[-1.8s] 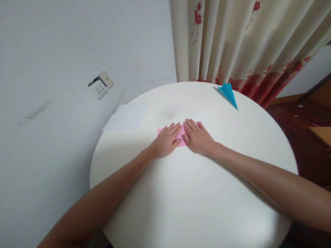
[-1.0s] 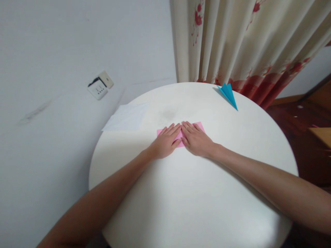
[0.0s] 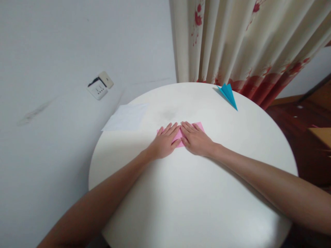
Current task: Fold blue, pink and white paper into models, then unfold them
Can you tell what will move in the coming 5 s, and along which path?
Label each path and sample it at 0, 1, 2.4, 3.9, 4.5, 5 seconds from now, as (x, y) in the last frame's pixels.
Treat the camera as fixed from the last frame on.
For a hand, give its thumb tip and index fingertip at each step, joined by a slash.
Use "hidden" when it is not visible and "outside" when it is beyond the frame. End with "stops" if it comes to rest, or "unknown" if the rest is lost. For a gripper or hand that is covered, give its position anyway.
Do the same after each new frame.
right hand: (182, 138)/(180, 126) (182, 137)/(182, 125) (183, 136)/(183, 124) (182, 139)/(179, 128) (192, 128)/(192, 124) (195, 125)/(194, 114)

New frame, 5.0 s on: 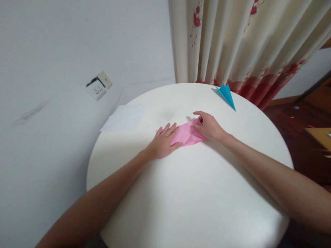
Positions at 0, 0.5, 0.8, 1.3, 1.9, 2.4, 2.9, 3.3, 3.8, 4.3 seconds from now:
left hand: (181, 143)/(180, 128) (180, 138)/(179, 127) (181, 141)/(181, 127) (182, 142)/(181, 128) (184, 151)/(189, 136) (185, 150)/(189, 136) (185, 151)/(189, 137) (181, 142)/(182, 128) (181, 141)/(178, 126) (181, 142)/(179, 127)
right hand: (194, 125)/(193, 114) (185, 126)/(189, 138) (187, 139)/(187, 138) (199, 141)/(195, 125) (191, 135)/(189, 121) (204, 142)/(196, 122) (190, 133)/(184, 124) (189, 133)/(182, 124) (181, 137)/(177, 127) unknown

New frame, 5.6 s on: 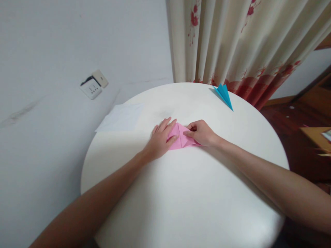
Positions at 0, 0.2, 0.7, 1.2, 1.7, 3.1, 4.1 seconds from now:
pink origami paper: (178, 136) (175, 130) (175, 122) (178, 122) (181, 126) (186, 138) (185, 140)
left hand: (177, 136)/(176, 121) (167, 125)/(162, 111) (162, 120)/(161, 110) (171, 127)/(167, 116) (174, 130)/(172, 136) (179, 139)/(178, 151) (176, 140)/(171, 150)
right hand: (184, 133)/(187, 136) (184, 126)/(188, 130) (186, 119)/(189, 123) (188, 118)/(190, 121) (185, 120)/(188, 124) (185, 123)/(188, 126) (184, 124)/(187, 127)

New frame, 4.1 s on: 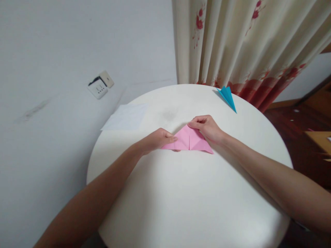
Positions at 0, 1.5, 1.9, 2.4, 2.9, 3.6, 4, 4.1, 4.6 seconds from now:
pink origami paper: (188, 139) (171, 131) (169, 126) (173, 128) (179, 128) (180, 132) stops
left hand: (180, 139)/(175, 149) (172, 124)/(171, 130) (167, 117)/(168, 124) (172, 122)/(173, 126) (181, 136)/(170, 113) (176, 135)/(181, 121) (177, 134)/(185, 125) (178, 133)/(185, 124) (171, 127)/(176, 120)
right hand: (188, 124)/(191, 127) (185, 125)/(193, 133) (195, 112)/(194, 124) (180, 127)/(178, 134) (185, 126)/(186, 133) (179, 130)/(180, 136) (180, 135)/(179, 138) (182, 134)/(182, 138) (190, 130)/(186, 130)

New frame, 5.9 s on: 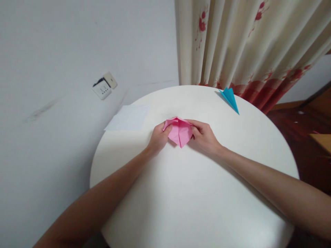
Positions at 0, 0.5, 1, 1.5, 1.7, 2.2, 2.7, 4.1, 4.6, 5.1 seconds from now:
pink origami paper: (179, 131) (180, 130) (186, 127) (183, 128) (181, 128) (184, 126) (190, 118) (186, 130) (185, 128) (180, 137)
left hand: (173, 125)/(176, 124) (175, 125)/(175, 113) (175, 127)/(181, 115) (181, 129)/(182, 126) (179, 129)/(178, 127) (185, 134)/(181, 122) (176, 135)/(180, 118) (183, 131)/(187, 131) (181, 130)/(187, 134) (179, 128)/(181, 134)
right hand: (192, 128)/(181, 122) (191, 125)/(183, 125) (187, 127)/(185, 130) (187, 129)/(185, 129) (192, 122)/(186, 125) (192, 124)/(191, 125) (195, 121)/(196, 121) (198, 115)/(194, 126) (194, 119)/(191, 126) (188, 125)/(191, 130)

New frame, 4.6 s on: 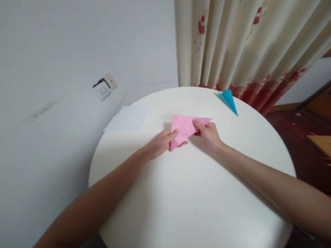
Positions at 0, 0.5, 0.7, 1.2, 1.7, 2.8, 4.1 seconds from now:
pink origami paper: (185, 128) (180, 137) (177, 136) (182, 136) (189, 128) (187, 127) (179, 135)
left hand: (181, 130)/(186, 135) (178, 129)/(180, 135) (175, 125)/(175, 136) (181, 134)/(179, 142) (176, 131)/(176, 138) (174, 127)/(174, 125) (177, 130)/(177, 134)
right hand: (193, 120)/(191, 126) (188, 126)/(190, 131) (189, 125)/(190, 133) (188, 130)/(194, 135) (196, 124)/(199, 128) (196, 126)/(197, 130) (189, 131)/(189, 131)

